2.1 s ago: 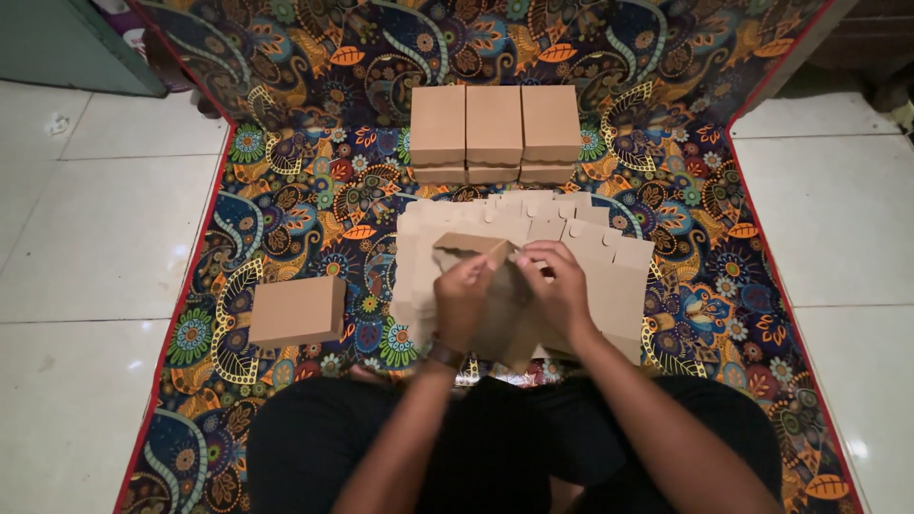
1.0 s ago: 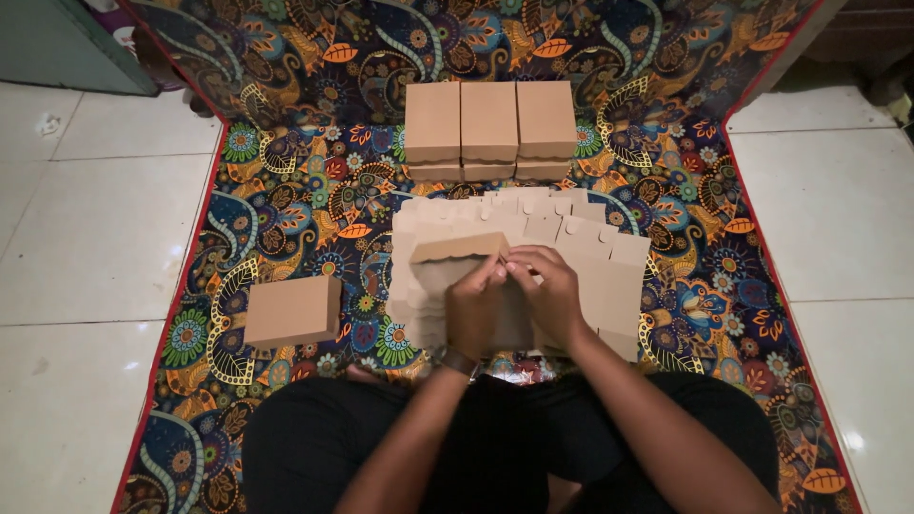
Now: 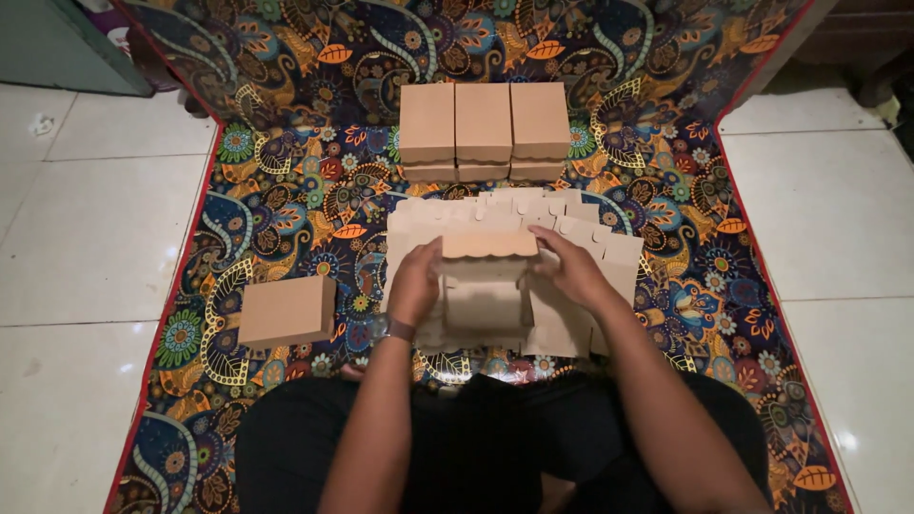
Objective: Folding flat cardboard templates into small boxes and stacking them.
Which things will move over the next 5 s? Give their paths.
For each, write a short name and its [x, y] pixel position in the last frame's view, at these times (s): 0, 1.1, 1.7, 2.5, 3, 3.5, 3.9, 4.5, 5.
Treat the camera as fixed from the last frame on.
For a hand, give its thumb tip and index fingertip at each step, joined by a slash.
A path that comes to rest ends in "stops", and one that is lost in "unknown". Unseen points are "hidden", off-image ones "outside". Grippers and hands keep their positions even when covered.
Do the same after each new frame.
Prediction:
small brown cardboard box: [487, 283] [482, 280] [481, 270] [478, 267] [484, 265] [351, 198] [291, 244] [301, 250] [290, 256]
left hand: [428, 275]/[440, 238] [432, 287]/[446, 271] [460, 279]/[442, 264] [453, 271]/[439, 260] [455, 271]/[442, 257] [327, 196]/[308, 192] [278, 245]/[250, 240] [286, 261]/[259, 257] [276, 268]/[246, 263]
right hand: [535, 270]/[532, 227] [522, 307]/[512, 287] [527, 294]/[521, 273] [516, 301]/[514, 278] [514, 268]/[529, 255] [507, 280]/[503, 270] [491, 285]/[489, 271] [489, 284]/[488, 270] [497, 330]/[491, 282]

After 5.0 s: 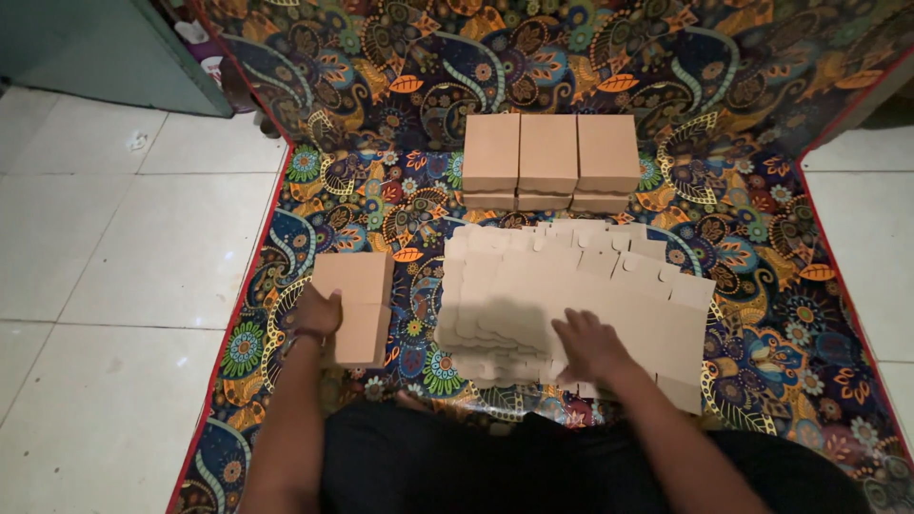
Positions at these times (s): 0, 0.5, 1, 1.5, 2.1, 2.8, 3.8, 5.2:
flat die-cut cardboard box template: [628, 318] [577, 314] [559, 272] [540, 279] [539, 277] [544, 300] [534, 309] [549, 332]
left hand: [339, 291]/[311, 285] [394, 267]/[370, 249] [539, 342]/[522, 297] [513, 331]/[508, 302] [558, 330]/[540, 312] [516, 318]/[502, 317] [508, 309]/[496, 291] [519, 312]/[517, 300]
right hand: [559, 374]/[553, 322] [595, 327]/[586, 322] [567, 310]/[551, 292] [597, 329]/[605, 306] [545, 339]/[555, 314] [587, 313]/[593, 328] [595, 300]/[578, 311] [612, 300]/[602, 298]

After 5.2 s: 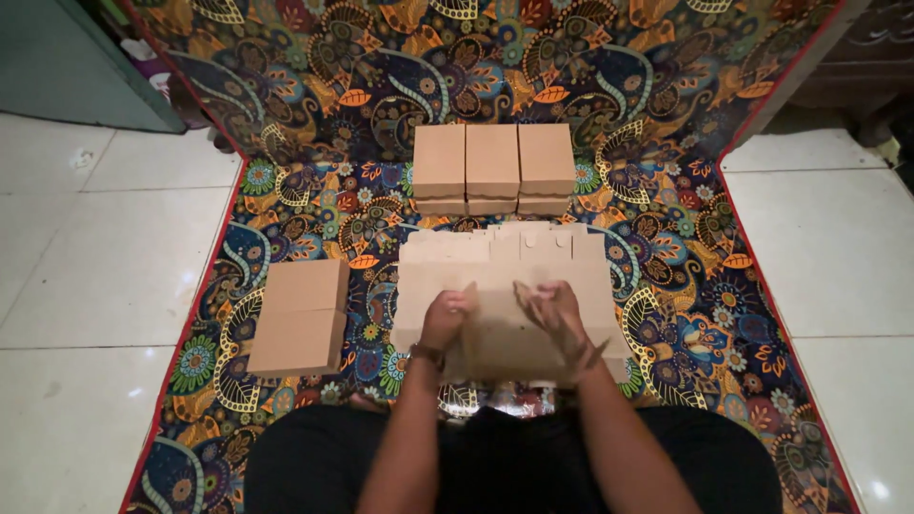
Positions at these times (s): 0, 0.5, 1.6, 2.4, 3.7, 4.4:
flat die-cut cardboard box template: [503, 331] [504, 361] [485, 309] [485, 303] [481, 298] [456, 298]
left hand: [468, 310]/[466, 298] [480, 323]/[453, 288] [483, 340]/[475, 331] [462, 353]/[464, 340] [457, 368]/[463, 332] [435, 332]/[439, 332]
right hand: [548, 291]/[538, 290] [517, 327]/[526, 280] [521, 316]/[513, 298] [527, 349]/[520, 337] [503, 368]/[508, 344] [503, 353]/[501, 345]

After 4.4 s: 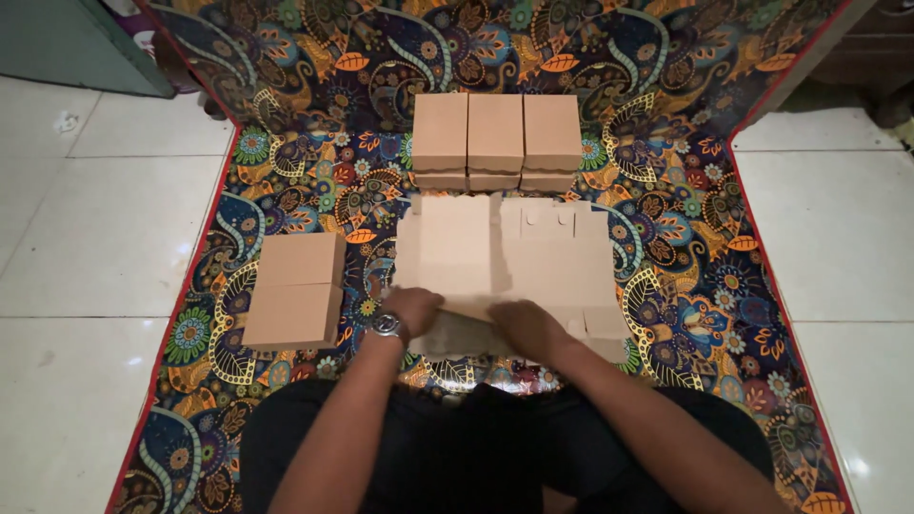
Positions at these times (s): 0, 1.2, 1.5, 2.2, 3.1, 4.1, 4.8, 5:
flat die-cut cardboard box template: [457, 274] [500, 310] [502, 308] [496, 295] [486, 306] [466, 318] [460, 317] [458, 317]
left hand: [435, 309]/[438, 308] [479, 358]/[484, 302] [470, 361]/[490, 300] [461, 294]/[473, 292] [489, 344]/[497, 304] [482, 324]/[469, 283] [475, 314]/[459, 281] [472, 326]/[460, 286]
right hand: [505, 331]/[503, 323] [527, 331]/[536, 319] [527, 332]/[531, 316] [561, 279]/[569, 271] [561, 287]/[552, 269] [511, 315]/[495, 304] [477, 334]/[470, 319] [471, 337]/[464, 316]

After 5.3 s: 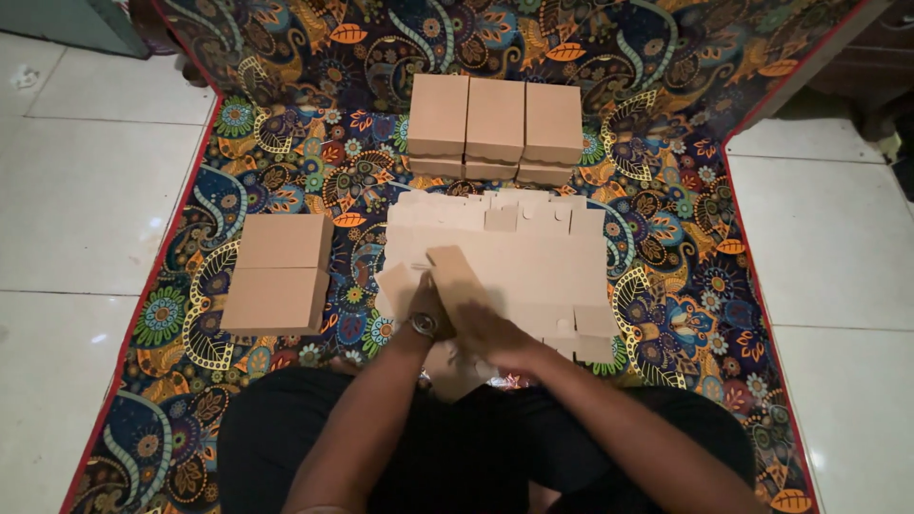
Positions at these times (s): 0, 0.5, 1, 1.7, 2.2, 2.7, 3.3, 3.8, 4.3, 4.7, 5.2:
flat die-cut cardboard box template: [448, 311] [455, 302] [464, 289] [433, 305] [436, 302] [464, 281] [485, 282] [499, 267] [504, 269] [506, 264] [509, 262]
left hand: [460, 320]/[453, 287] [480, 316]/[472, 290] [472, 347]/[482, 298] [443, 241]/[426, 222] [480, 329]/[478, 288] [421, 284]/[390, 246] [432, 302]/[412, 282] [457, 279]/[445, 266] [450, 297]/[438, 285] [464, 301]/[457, 286] [472, 302]/[462, 287]
right hand: [454, 337]/[459, 306] [481, 302]/[491, 266] [528, 246]/[520, 260] [502, 307]/[473, 284] [513, 312]/[503, 293] [553, 257]/[547, 243] [543, 296]/[555, 297] [568, 252]/[577, 242] [464, 353]/[465, 347] [481, 308]/[484, 313] [495, 308]/[489, 308]

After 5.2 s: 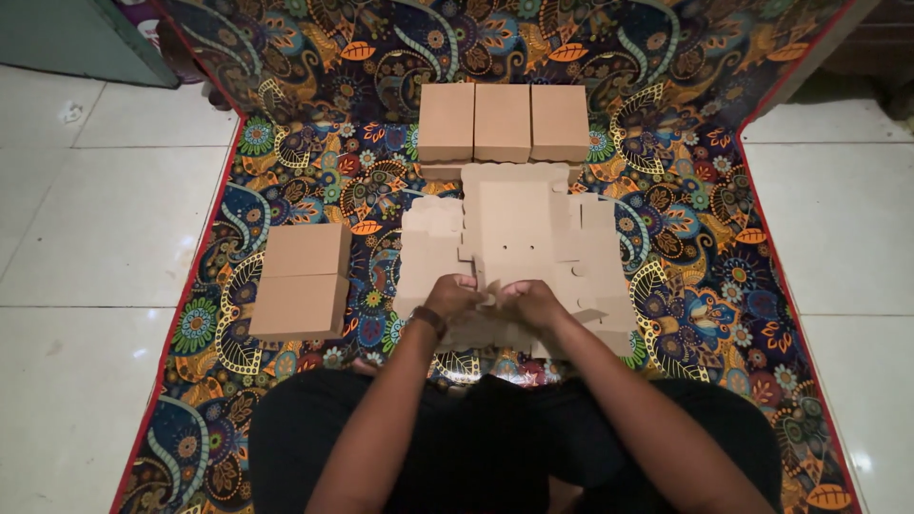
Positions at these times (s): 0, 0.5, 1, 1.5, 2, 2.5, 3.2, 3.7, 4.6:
flat die-cut cardboard box template: [518, 257] [520, 257] [521, 255] [521, 256] [518, 262] [503, 255] [481, 248] stops
left hand: [483, 298]/[474, 284] [488, 293]/[477, 280] [489, 297]/[479, 283] [499, 290]/[483, 287] [507, 290]/[482, 288] [458, 277]/[448, 256] [498, 289]/[501, 290] [494, 283]/[503, 289] [502, 298]/[509, 289]
right hand: [505, 302]/[499, 303] [500, 298]/[494, 301] [500, 299]/[493, 302] [499, 299]/[489, 300] [495, 301]/[487, 302] [548, 298]/[561, 283] [527, 296]/[534, 289] [519, 303]/[524, 291] [512, 297]/[523, 285]

